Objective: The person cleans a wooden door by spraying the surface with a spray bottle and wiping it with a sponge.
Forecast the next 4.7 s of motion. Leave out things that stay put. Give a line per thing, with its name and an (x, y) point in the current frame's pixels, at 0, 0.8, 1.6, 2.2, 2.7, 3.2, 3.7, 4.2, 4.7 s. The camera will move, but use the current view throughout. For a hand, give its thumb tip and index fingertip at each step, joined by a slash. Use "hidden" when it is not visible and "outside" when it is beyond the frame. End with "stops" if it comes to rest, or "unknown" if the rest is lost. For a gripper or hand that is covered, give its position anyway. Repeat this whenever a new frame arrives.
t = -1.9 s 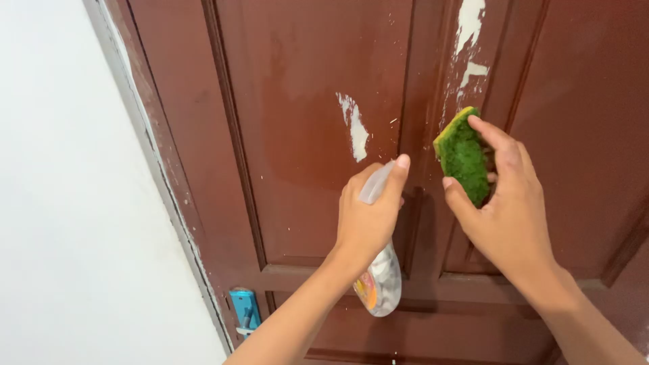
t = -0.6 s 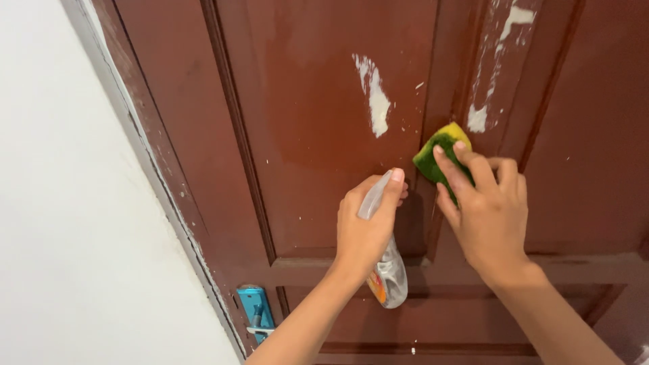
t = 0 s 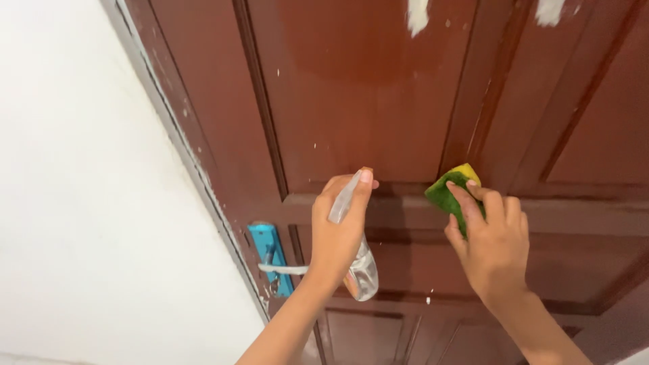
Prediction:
clear spray bottle with orange nozzle: (356, 245) (296, 239) (272, 234) (326, 239) (376, 241) (443, 252) (479, 259) (487, 266) (487, 262)
yellow and green sponge: (453, 194) (377, 190) (305, 176) (430, 184) (439, 196) (486, 204) (482, 213) (572, 220) outside
left hand: (365, 177)/(373, 182) (302, 178)/(321, 186) (271, 172)/(291, 179) (334, 181)/(348, 186) (390, 181)/(403, 198) (460, 190)/(464, 198) (489, 201)/(493, 210) (502, 206)/(496, 210) (505, 203)/(501, 213)
right hand: (454, 221)/(452, 186) (370, 209)/(373, 178) (315, 216)/(304, 190) (430, 206)/(426, 176) (443, 224)/(435, 190) (483, 238)/(484, 198) (488, 246)/(481, 219) (571, 241)/(569, 219) outside

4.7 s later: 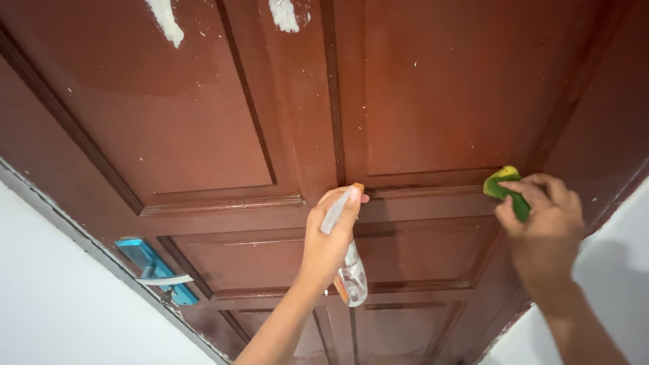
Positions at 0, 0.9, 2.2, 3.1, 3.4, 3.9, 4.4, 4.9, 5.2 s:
clear spray bottle with orange nozzle: (348, 251) (332, 251) (411, 244) (396, 229) (382, 227) (379, 228) (360, 231) (332, 252) (304, 251)
yellow and green sponge: (507, 190) (420, 194) (508, 174) (517, 118) (539, 140) (523, 96) (477, 178) (457, 198) (414, 183)
left hand: (355, 195)/(365, 202) (341, 192)/(354, 198) (434, 175)/(438, 192) (415, 157)/(420, 174) (397, 153)/(404, 168) (390, 152)/(401, 170) (371, 161)/(381, 167) (337, 188)/(353, 202) (309, 185)/(327, 198)
right hand: (503, 202)/(508, 188) (415, 211)/(414, 192) (491, 193)/(510, 163) (504, 147)/(535, 108) (524, 160)/(546, 134) (512, 122)/(536, 83) (476, 196)/(481, 174) (446, 213)/(458, 189) (407, 202)/(414, 176)

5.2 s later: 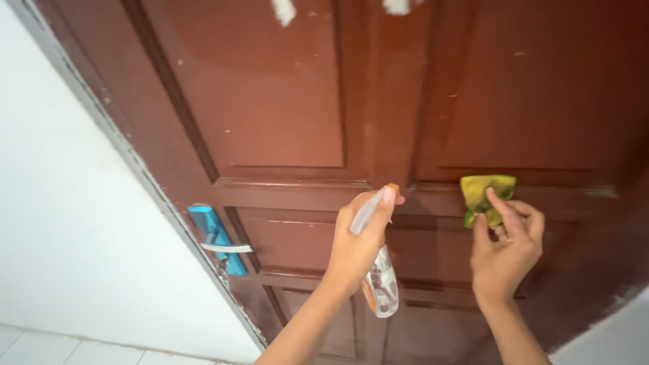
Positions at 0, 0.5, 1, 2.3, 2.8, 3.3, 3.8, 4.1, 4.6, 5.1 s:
clear spray bottle with orange nozzle: (377, 258) (310, 248) (292, 247) (454, 277) (449, 283) (450, 286) (393, 282) (361, 279) (331, 281) (354, 284)
yellow and green sponge: (487, 199) (420, 191) (338, 185) (542, 245) (541, 242) (534, 253) (486, 238) (421, 226) (476, 233) (530, 245)
left hand: (390, 193)/(401, 207) (310, 189)/(327, 195) (292, 192)/(310, 194) (458, 223)/(462, 224) (457, 230)/(459, 230) (459, 234)/(462, 234) (397, 230)/(404, 229) (363, 228)/(372, 223) (330, 228)/(345, 226) (356, 231)/(370, 230)
right hand: (477, 217)/(489, 192) (408, 205)/(420, 191) (339, 204)/(338, 182) (548, 259)/(545, 241) (544, 257)/(550, 236) (529, 268)/(543, 245) (480, 248)/(495, 227) (419, 240)/(423, 217) (484, 250)/(479, 229) (534, 267)/(538, 240)

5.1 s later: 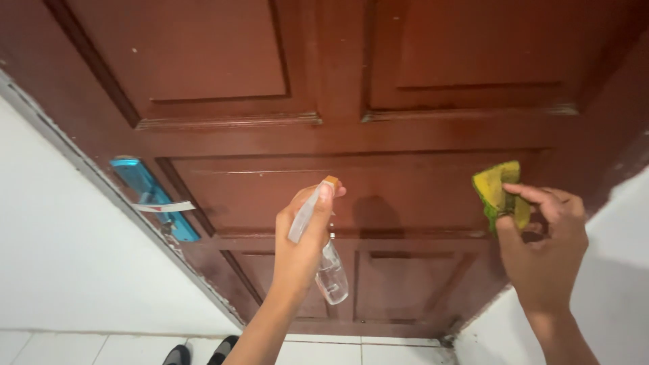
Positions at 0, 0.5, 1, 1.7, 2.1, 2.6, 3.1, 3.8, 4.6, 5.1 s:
clear spray bottle with orange nozzle: (324, 247) (364, 249) (380, 246) (372, 256) (344, 257) (344, 272) (342, 289) (344, 291) (343, 297) (351, 299)
yellow and green sponge: (501, 196) (549, 201) (540, 196) (502, 201) (500, 210) (456, 226) (449, 242) (449, 242) (434, 244) (446, 243)
left hand: (324, 190)/(340, 190) (370, 188)/(380, 190) (385, 188)/(397, 189) (378, 204)/(386, 191) (346, 207)/(355, 196) (345, 238)/(350, 217) (343, 259)/(352, 246) (349, 267)/(354, 247) (350, 274)/(353, 256) (360, 277)/(362, 256)
right hand: (505, 217)/(510, 189) (558, 224)/(561, 191) (544, 214)/(552, 185) (504, 216)/(511, 190) (502, 224)/(511, 200) (458, 238)/(463, 221) (451, 250)/(455, 236) (451, 250)/(455, 235) (437, 250)/(443, 237) (449, 250)/(458, 236)

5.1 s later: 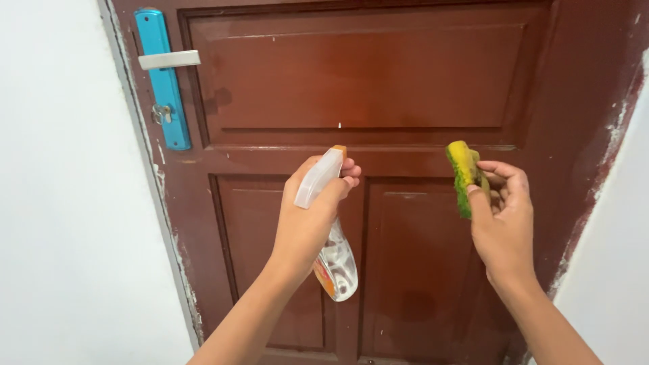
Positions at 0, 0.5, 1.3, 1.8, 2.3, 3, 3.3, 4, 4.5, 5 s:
clear spray bottle with orange nozzle: (331, 230) (335, 237) (332, 235) (359, 251) (392, 249) (437, 262) (441, 263) (438, 250) (452, 219) (417, 209)
yellow and green sponge: (467, 177) (463, 190) (461, 185) (474, 190) (534, 197) (585, 207) (583, 212) (561, 196) (540, 161) (490, 161)
left hand: (345, 179)/(349, 160) (346, 187)/(352, 175) (342, 166)/(350, 172) (380, 181)/(389, 186) (413, 180)/(416, 198) (458, 195)/(460, 212) (458, 200)/(463, 207) (459, 190)/(463, 192) (474, 158)/(470, 154) (435, 158)/(441, 159)
right hand: (472, 186)/(481, 166) (468, 199)/(477, 178) (464, 192)/(473, 172) (478, 197)/(488, 176) (537, 205)/(549, 185) (590, 217)/(602, 198) (587, 221)/(599, 203) (565, 203)/(576, 186) (539, 173)/(552, 146) (488, 181)/(486, 153)

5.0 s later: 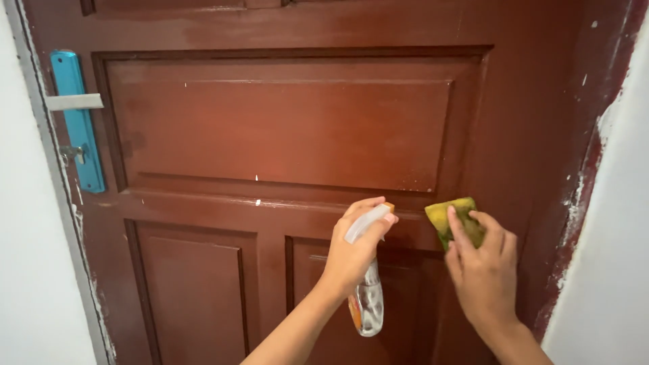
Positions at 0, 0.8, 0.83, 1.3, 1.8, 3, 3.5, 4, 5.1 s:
clear spray bottle with orange nozzle: (366, 273) (312, 266) (310, 265) (319, 241) (319, 234) (432, 199) (445, 199) (424, 224) (347, 213)
yellow and green sponge: (455, 222) (358, 211) (364, 213) (426, 155) (438, 146) (560, 111) (525, 56) (497, 182) (479, 70)
left hand: (386, 218)/(396, 219) (327, 214)/(337, 214) (325, 212)/(334, 210) (328, 188)/(320, 162) (332, 182)/(331, 158) (449, 131)/(464, 135) (480, 124)/(493, 136) (448, 153)/(463, 161) (362, 148)/(379, 152)
right hand: (454, 244)/(450, 213) (367, 235)/(356, 203) (378, 237)/(367, 205) (429, 178)/(426, 147) (437, 162)/(434, 136) (564, 135)/(563, 104) (540, 79)/(530, 44) (495, 204)/(498, 174) (482, 83)/(480, 56)

